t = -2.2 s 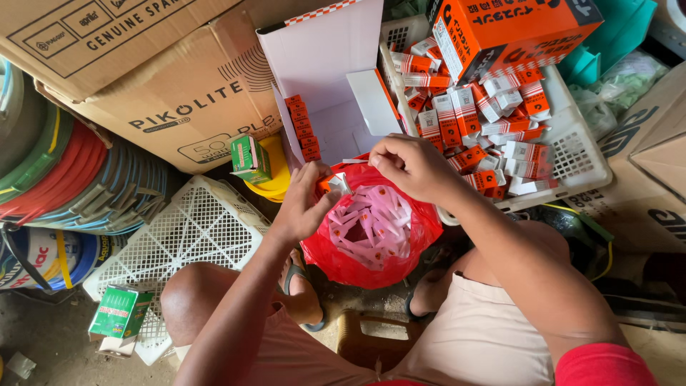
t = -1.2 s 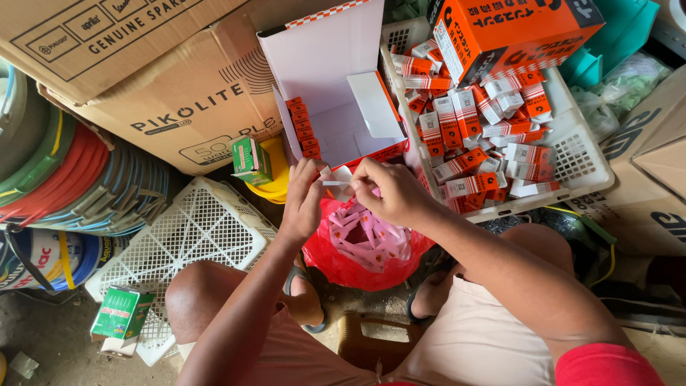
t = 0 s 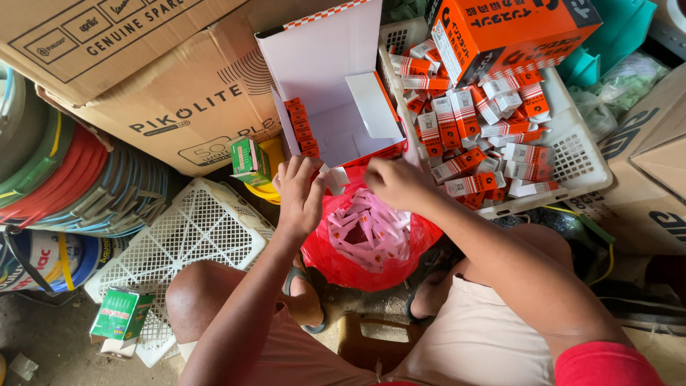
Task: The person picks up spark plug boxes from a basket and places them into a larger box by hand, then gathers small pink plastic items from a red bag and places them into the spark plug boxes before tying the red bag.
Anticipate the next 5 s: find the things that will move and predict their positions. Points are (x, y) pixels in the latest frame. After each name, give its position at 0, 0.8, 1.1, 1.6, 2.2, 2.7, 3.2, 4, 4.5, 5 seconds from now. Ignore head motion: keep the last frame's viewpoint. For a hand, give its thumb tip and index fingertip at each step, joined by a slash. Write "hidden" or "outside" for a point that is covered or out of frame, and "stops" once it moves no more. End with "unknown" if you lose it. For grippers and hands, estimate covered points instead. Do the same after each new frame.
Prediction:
small white plastic bottle: hidden (366, 228) (346, 200) (344, 186) (344, 185) hidden hidden hidden hidden hidden
left hand: (323, 175)/(324, 172) (319, 175)/(322, 177) (323, 176)/(327, 178) (333, 176)/(333, 179) (330, 174)/(334, 177) (331, 175)/(335, 177) (309, 168)/(312, 169) stops
right hand: (370, 183)/(371, 188) (371, 223)/(368, 218) (362, 200)/(363, 196) (347, 191)/(343, 185) (347, 191)/(347, 181) (351, 187)/(350, 182) (371, 255)/(370, 261) (347, 247)/(353, 244) (359, 207)/(359, 204) (370, 235)/(371, 238)

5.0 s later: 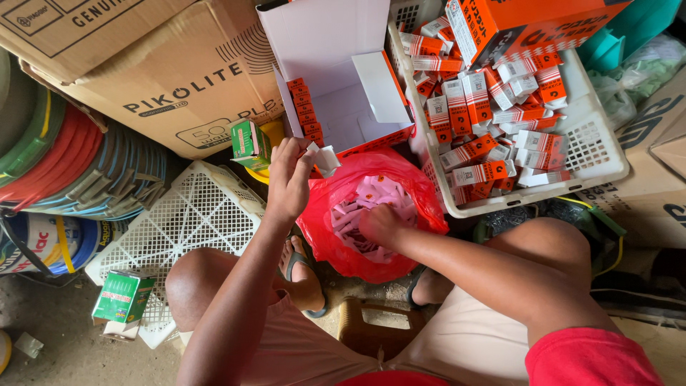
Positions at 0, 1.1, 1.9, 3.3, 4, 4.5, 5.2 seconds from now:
small orange and white carton: (322, 161) (342, 168) (351, 162) (361, 176) (360, 178) (356, 171) (344, 124)
left hand: (311, 154)/(314, 156) (332, 161)/(337, 161) (338, 167)/(344, 151) (363, 177)/(356, 155) (362, 178)/(354, 154) (359, 173)/(347, 152) (309, 134)/(294, 114)
right hand: (374, 222)/(375, 225) (371, 162)/(365, 158) (364, 174)/(358, 138) (374, 159)/(366, 148) (370, 162)/(365, 157) (369, 161)/(358, 149) (354, 123)/(353, 108)

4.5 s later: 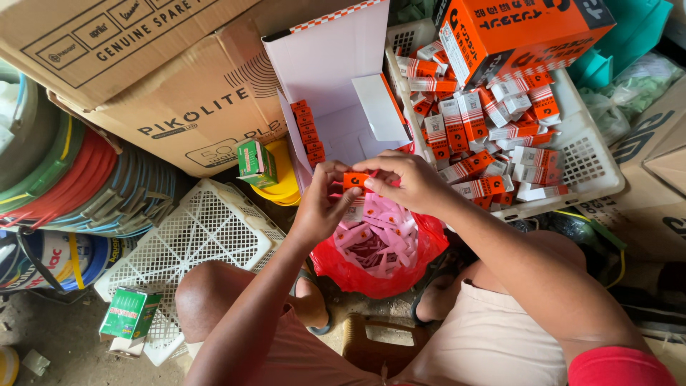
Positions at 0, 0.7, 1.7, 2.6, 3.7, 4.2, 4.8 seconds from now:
small orange and white carton: (355, 188) (344, 144) (318, 156) (317, 161) (321, 168) stops
left hand: (359, 190)/(347, 170) (310, 154)/(296, 135) (312, 166)/(300, 151) (305, 171)/(298, 159) (316, 264)/(343, 236) unknown
right hand: (368, 179)/(358, 167) (354, 143)/(352, 129) (319, 169)/(325, 152) (321, 173)/(317, 143) (387, 195)/(382, 192) (397, 231)/(380, 227) (477, 171)/(468, 163)

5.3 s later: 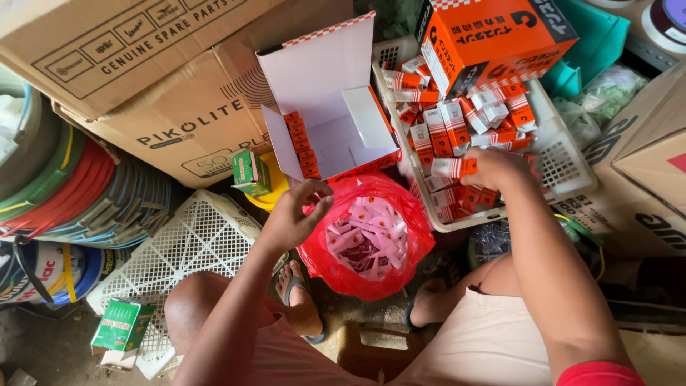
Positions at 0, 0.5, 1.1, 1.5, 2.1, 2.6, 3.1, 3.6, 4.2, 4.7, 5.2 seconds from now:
small orange and white carton: (454, 167) (378, 193) (354, 202) (349, 196) (344, 194) (338, 197) (337, 195) (326, 183) stops
thin white nozzle tube: hidden hidden hidden (365, 198) (354, 168) (351, 185) hidden hidden hidden hidden hidden
left hand: (330, 199)/(330, 190) (360, 220)/(356, 181) (353, 225)/(356, 188) (352, 216)/(354, 179) (352, 213)/(346, 182) (358, 206)/(349, 179) (354, 206)/(338, 180) (340, 194)/(320, 169) stops
right hand: (461, 182)/(466, 160) (379, 210)/(380, 166) (358, 216)/(367, 195) (363, 201)/(371, 197) (360, 203)/(364, 189) (358, 201)/(353, 198) (359, 198)/(360, 187) (361, 217)/(362, 216) (369, 232)/(370, 232) (366, 229)/(367, 227) (378, 220)/(368, 211)

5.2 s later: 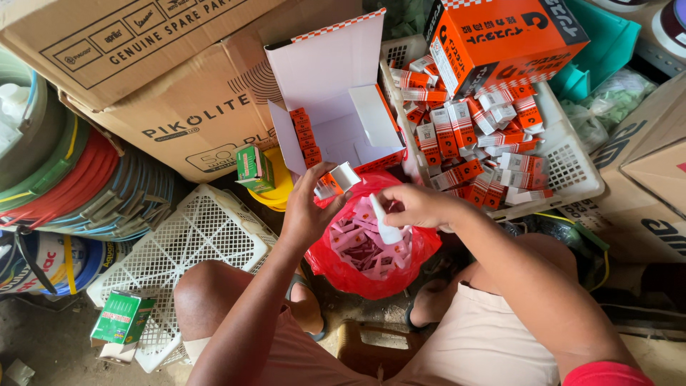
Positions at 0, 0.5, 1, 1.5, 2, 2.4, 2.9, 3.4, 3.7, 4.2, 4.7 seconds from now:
small orange and white carton: (337, 181) (343, 184) (350, 193) (349, 193) (351, 193) (337, 181) (337, 182) (338, 184) (339, 185) (344, 187) (345, 190)
small white plastic bottle: (386, 223) (385, 187) (373, 185) (368, 189) hidden hidden hidden hidden hidden hidden hidden
left hand: (349, 194)/(333, 164) (351, 201)/(341, 171) (353, 207)/(351, 177) (354, 208)/(352, 177) (354, 208)/(352, 177) (343, 198)/(335, 167) (344, 199)/(335, 167) (343, 201)/(336, 170) (343, 201)/(338, 169) (348, 204)/(344, 172) (347, 207)/(346, 175)
right hand: (385, 220)/(375, 211) (390, 185)/(394, 179) (372, 179)/(392, 184) (371, 193)/(366, 183) (373, 192)/(369, 190) (368, 228)/(373, 229) (371, 243)/(373, 244) (367, 239)/(370, 241) (370, 222)/(372, 220) (383, 212)/(385, 209) (392, 178)/(392, 176)

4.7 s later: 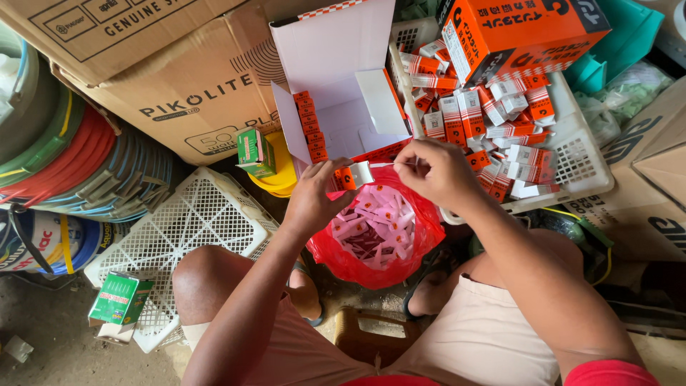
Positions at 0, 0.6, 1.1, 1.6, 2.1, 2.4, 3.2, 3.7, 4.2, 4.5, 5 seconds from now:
small orange and white carton: (349, 177) (353, 181) (343, 164) (341, 164) (338, 167) (355, 177) (364, 182) stops
small pink packet: hidden hidden hidden hidden (348, 226) (373, 176) hidden hidden hidden hidden hidden
left hand: (351, 195)/(351, 162) (354, 198)/(355, 165) (347, 181)/(343, 148) (345, 181)/(341, 148) (344, 183)/(339, 153) (358, 196)/(358, 162) (364, 199)/(362, 164) (370, 198)/(361, 160) (371, 202)/(362, 163) (372, 202)/(364, 167) (371, 197)/(368, 162)
right hand: (399, 167)/(398, 164) (386, 172)/(386, 167) (370, 248)/(373, 242) (366, 233)/(367, 235) (360, 232)/(362, 228) (375, 178)/(373, 171) (381, 179)/(370, 159) (385, 175)/(373, 165) (385, 174)/(374, 167) (384, 175)/(375, 168) (382, 188)/(370, 159)

